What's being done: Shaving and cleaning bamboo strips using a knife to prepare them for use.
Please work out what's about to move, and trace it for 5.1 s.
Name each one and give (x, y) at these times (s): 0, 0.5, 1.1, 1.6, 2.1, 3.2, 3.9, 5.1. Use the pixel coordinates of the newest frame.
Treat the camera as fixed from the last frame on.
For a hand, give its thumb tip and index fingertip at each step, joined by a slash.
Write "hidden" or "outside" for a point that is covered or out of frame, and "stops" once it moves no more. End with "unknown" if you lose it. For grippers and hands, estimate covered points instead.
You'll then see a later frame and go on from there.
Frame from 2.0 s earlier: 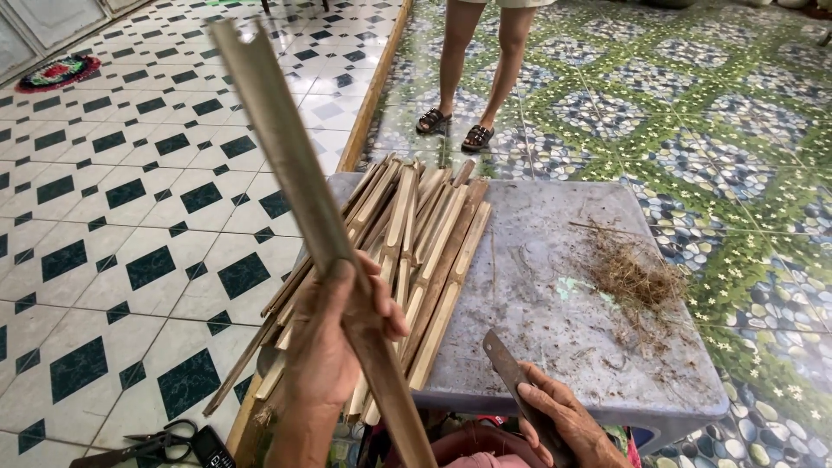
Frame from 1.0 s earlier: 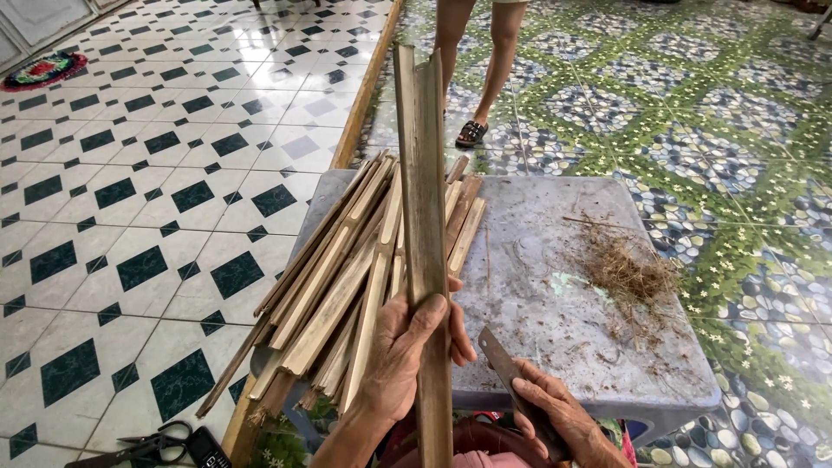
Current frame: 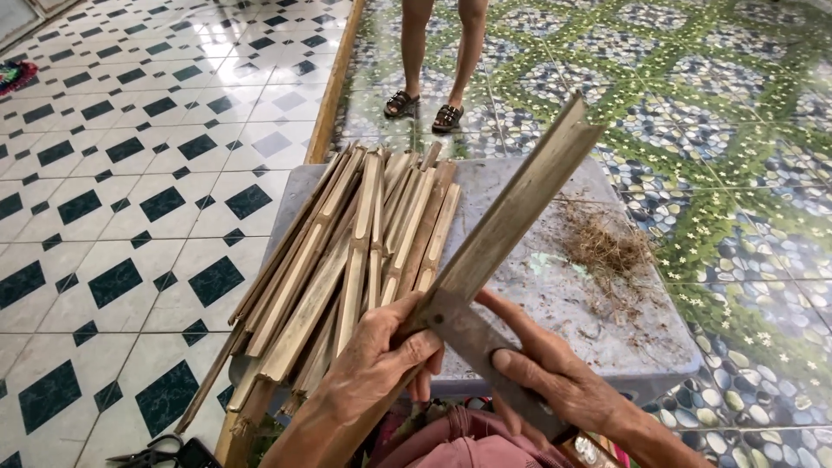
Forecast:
wide split bamboo strip: (449, 289) (470, 301) (433, 351) (427, 359) (414, 320) (420, 341) (421, 347) (417, 353)
broad knife with wooden handle: (507, 377) (502, 366) (578, 296) (573, 291) (520, 352) (508, 361) (493, 372) (487, 377)
left hand: (444, 333)/(463, 313) (443, 355)/(464, 329) (419, 388)/(427, 382) (402, 399)/(397, 352) (399, 346)/(401, 299) (406, 365)/(410, 322) (410, 371)/(418, 332) (426, 369)/(431, 337)
right hand: (498, 356)/(474, 287) (495, 357)/(465, 291) (570, 286)/(543, 257) (568, 274)/(552, 250) (515, 345)/(510, 300) (503, 349)/(482, 347) (490, 363)/(473, 358) (476, 368)/(469, 378)

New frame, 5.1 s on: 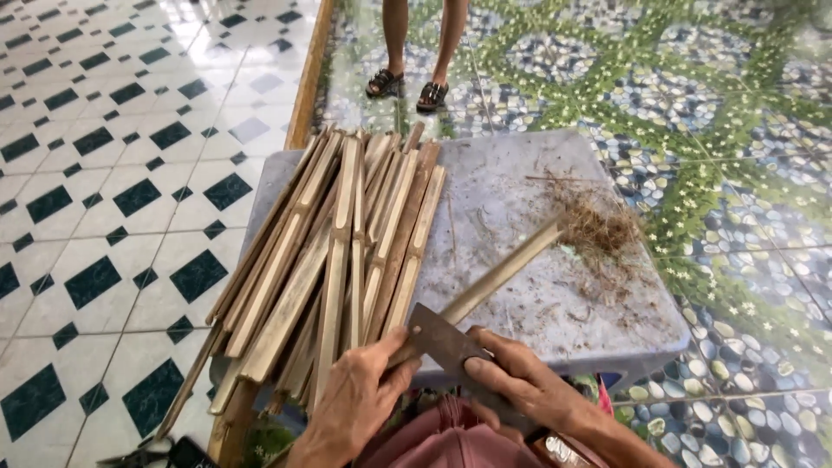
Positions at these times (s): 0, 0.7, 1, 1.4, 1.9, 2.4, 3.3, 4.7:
wide split bamboo strip: (406, 347) (416, 328) (405, 333) (406, 329) (418, 311) (406, 332) (230, 296) (428, 322)
broad knife with wooden handle: (478, 371) (498, 346) (577, 277) (536, 325) (490, 376) (585, 300) (564, 334) (533, 329)
left hand: (416, 363)/(420, 330) (397, 350)/(405, 310) (367, 360)/(384, 326) (399, 355)/(404, 328) (424, 333)/(437, 307) (402, 359)/(398, 315) (301, 279)/(316, 255) (425, 356)/(444, 340)
right hand: (466, 363)/(460, 372) (495, 339)/(493, 306) (572, 267)/(558, 275) (529, 319)/(530, 324) (495, 376)/(476, 326) (587, 301)/(573, 290) (564, 337)/(538, 278) (531, 322)/(510, 277)

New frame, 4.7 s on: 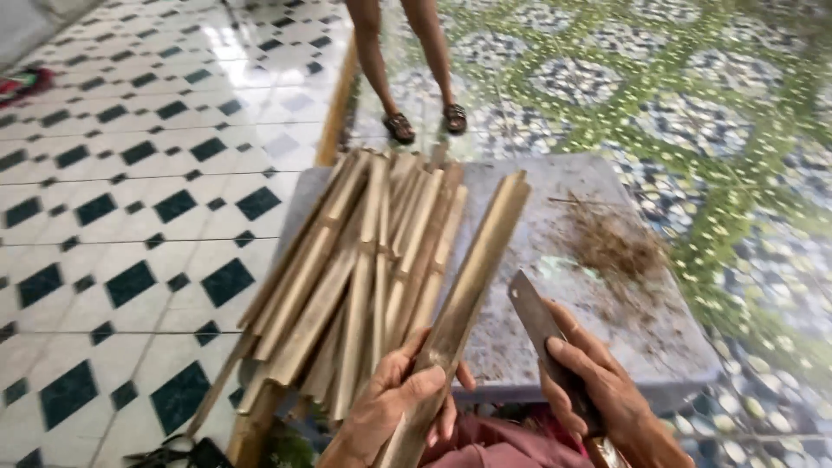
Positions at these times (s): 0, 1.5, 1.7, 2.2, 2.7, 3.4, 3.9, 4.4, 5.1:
wide split bamboo strip: (449, 335) (414, 314) (415, 312) (418, 302) (407, 300) (412, 339) (421, 355) (412, 361) (432, 367)
broad knife with wooden handle: (553, 348) (524, 338) (522, 337) (520, 329) (512, 326) (488, 398) (530, 353) (534, 355) (495, 399)
left hand: (446, 369)/(464, 354) (412, 346)/(407, 295) (408, 343)/(403, 300) (411, 336)/(421, 300) (402, 328)/(414, 310) (422, 366)/(435, 344) (415, 395)/(432, 368) (398, 412)/(420, 383) (417, 421)/(435, 399)
right hand: (550, 341)/(530, 296) (523, 337)/(507, 314) (525, 337)/(514, 318) (529, 339)/(522, 321) (520, 328)/(521, 319) (483, 394)/(449, 342) (528, 347)/(497, 295) (534, 353)/(520, 335) (499, 399)/(491, 326)

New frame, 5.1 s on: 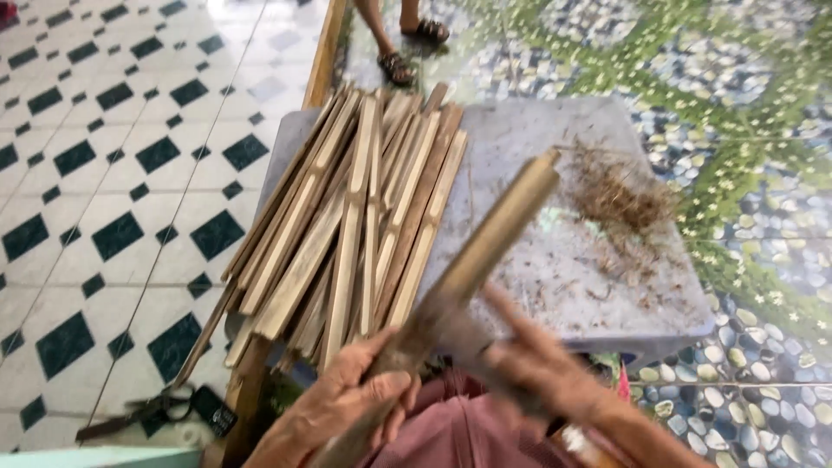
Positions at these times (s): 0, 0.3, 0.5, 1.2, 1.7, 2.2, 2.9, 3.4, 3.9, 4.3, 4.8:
wide split bamboo strip: (422, 325) (421, 344) (419, 354) (403, 313) (400, 339) (408, 327) (418, 308) (447, 289) (472, 273) (477, 275) (443, 285)
broad knife with wooden handle: (487, 358) (491, 350) (560, 281) (522, 322) (569, 277) (534, 313) (492, 327) (487, 319) (483, 320) (486, 320) (481, 337)
left hand: (406, 378)/(426, 356) (407, 385)/(431, 348) (386, 398)/(398, 343) (399, 342)/(401, 279) (383, 371)/(399, 313) (399, 347)/(398, 288) (391, 352)/(379, 316) unknown
right hand: (491, 358)/(486, 284) (498, 347)/(466, 289) (564, 278)/(537, 244) (520, 309)/(512, 258) (572, 282)/(553, 241) (541, 311)/(523, 252) (498, 327)/(491, 278) (505, 305)/(476, 266) (493, 306)/(475, 274) (495, 307)/(473, 272) (470, 331)/(460, 330)

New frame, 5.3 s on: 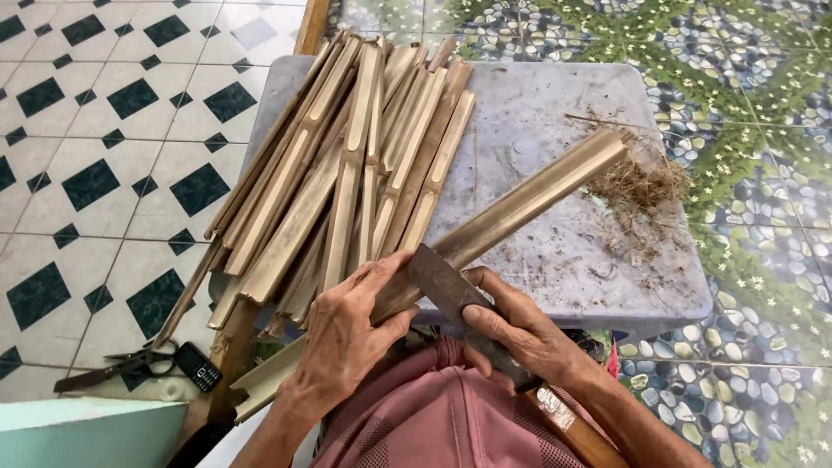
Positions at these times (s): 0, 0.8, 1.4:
wide split bamboo strip: (410, 279) (433, 277) (406, 294)
broad knife with wooden handle: (471, 312) (510, 297) (621, 254)
left hand: (413, 316)/(408, 245) (417, 324)/(416, 261) (383, 346)/(381, 278)
right hand: (470, 314)/(451, 306) (508, 301)/(504, 308) (611, 251)/(598, 247)

